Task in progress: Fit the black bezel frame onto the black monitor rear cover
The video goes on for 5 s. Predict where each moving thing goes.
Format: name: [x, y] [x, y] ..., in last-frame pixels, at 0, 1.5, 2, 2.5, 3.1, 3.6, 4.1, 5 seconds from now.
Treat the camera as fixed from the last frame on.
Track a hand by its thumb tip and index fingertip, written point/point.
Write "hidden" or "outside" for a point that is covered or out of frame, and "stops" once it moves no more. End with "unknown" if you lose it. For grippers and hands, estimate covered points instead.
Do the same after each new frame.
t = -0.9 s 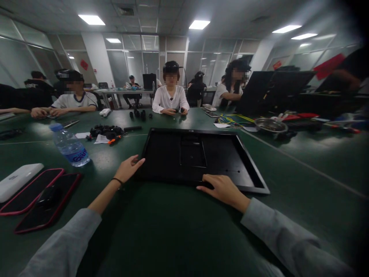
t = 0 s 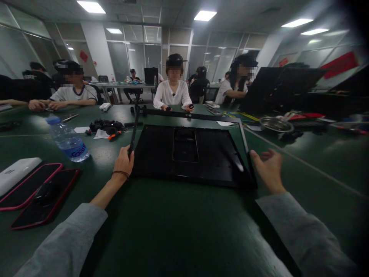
black bezel frame: [188, 142] hidden hidden [245, 133] [175, 134] [168, 143] [169, 147] [169, 150]
black monitor rear cover: [187, 152] [246, 146] [269, 147] stops
left hand: [132, 152]/[132, 147] [131, 153]/[133, 151] [132, 153]/[135, 153] [129, 151]/[129, 148] [121, 146]/[122, 155] unknown
right hand: [248, 151]/[261, 149] [280, 167]/[301, 166] unknown

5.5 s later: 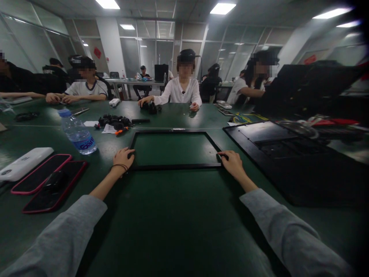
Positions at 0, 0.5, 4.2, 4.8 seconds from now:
black bezel frame: [175, 149] [175, 150] [181, 113] [182, 133]
black monitor rear cover: [286, 154] [286, 154] [204, 154] [179, 143]
left hand: [133, 155]/[134, 151] [132, 155]/[134, 151] [140, 152]/[136, 150] [149, 159]/[144, 156]
right hand: [223, 157]/[218, 154] [223, 157]/[217, 154] [223, 183]/[239, 165] [251, 142]/[236, 144]

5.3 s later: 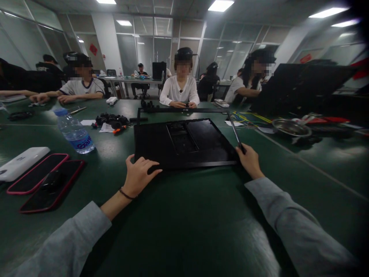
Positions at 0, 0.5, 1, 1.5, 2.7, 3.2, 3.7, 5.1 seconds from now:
black bezel frame: [184, 137] [182, 142] [181, 142] [180, 140] [177, 144] stops
left hand: [160, 169]/[158, 165] [155, 170]/[149, 166] [134, 154]/[132, 145] [130, 153]/[129, 147] [131, 154]/[128, 149] [131, 149]/[131, 151] stops
right hand: [237, 148]/[236, 144] [234, 150]/[236, 145] [230, 150]/[233, 146] [230, 151]/[233, 145] [225, 152]/[229, 148] [230, 149]/[229, 148] stops

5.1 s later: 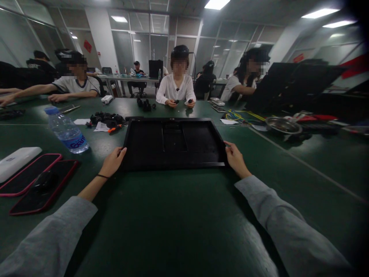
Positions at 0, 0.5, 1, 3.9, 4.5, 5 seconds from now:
black bezel frame: [173, 142] [173, 143] [173, 143] [246, 121] [173, 135] [179, 130]
left hand: [126, 149]/[125, 150] [125, 148]/[113, 133] [117, 157]/[122, 161] [118, 150]/[118, 146] [121, 144]/[120, 147] [115, 142]/[114, 146]
right hand: [226, 148]/[224, 143] [227, 144]/[234, 131] [222, 148]/[225, 141] [280, 156]/[332, 139] [224, 146]/[231, 138] [230, 144]/[230, 143]

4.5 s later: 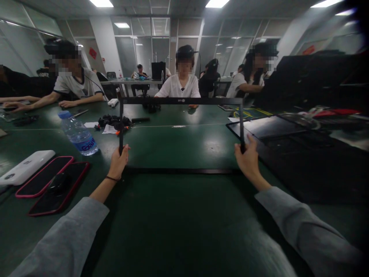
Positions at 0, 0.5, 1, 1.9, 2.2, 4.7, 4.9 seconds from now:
black bezel frame: [181, 135] [188, 130] [184, 128] [178, 147] [179, 148] [191, 121] [194, 120]
black monitor rear cover: [300, 152] [300, 152] [300, 152] [300, 152] [300, 152] [269, 162] [229, 156]
left hand: [130, 146]/[129, 149] [124, 144]/[123, 148] [131, 149]/[125, 142] [133, 157]/[130, 161] [139, 156]/[137, 150] [145, 155]/[142, 154] [144, 155]/[141, 153]
right hand: [235, 145]/[243, 137] [242, 143]/[242, 142] [232, 148]/[234, 143] [230, 153]/[231, 149] [232, 153]/[233, 147] [280, 202]/[315, 193] [258, 193]/[281, 181]

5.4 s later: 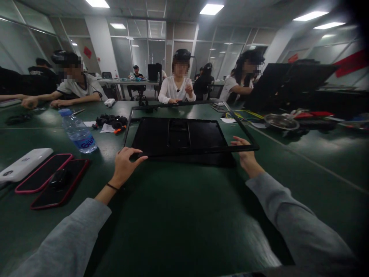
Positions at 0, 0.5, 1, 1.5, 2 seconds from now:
black bezel frame: [186, 128] [182, 132] [184, 137] [179, 141] [180, 139]
left hand: [145, 155]/[140, 152] [147, 157]/[142, 152] [149, 161]/[145, 157] [143, 154]/[139, 156] [131, 150]/[130, 145]
right hand: [233, 139]/[232, 138] [233, 145]/[234, 140] [231, 146]/[231, 140] stops

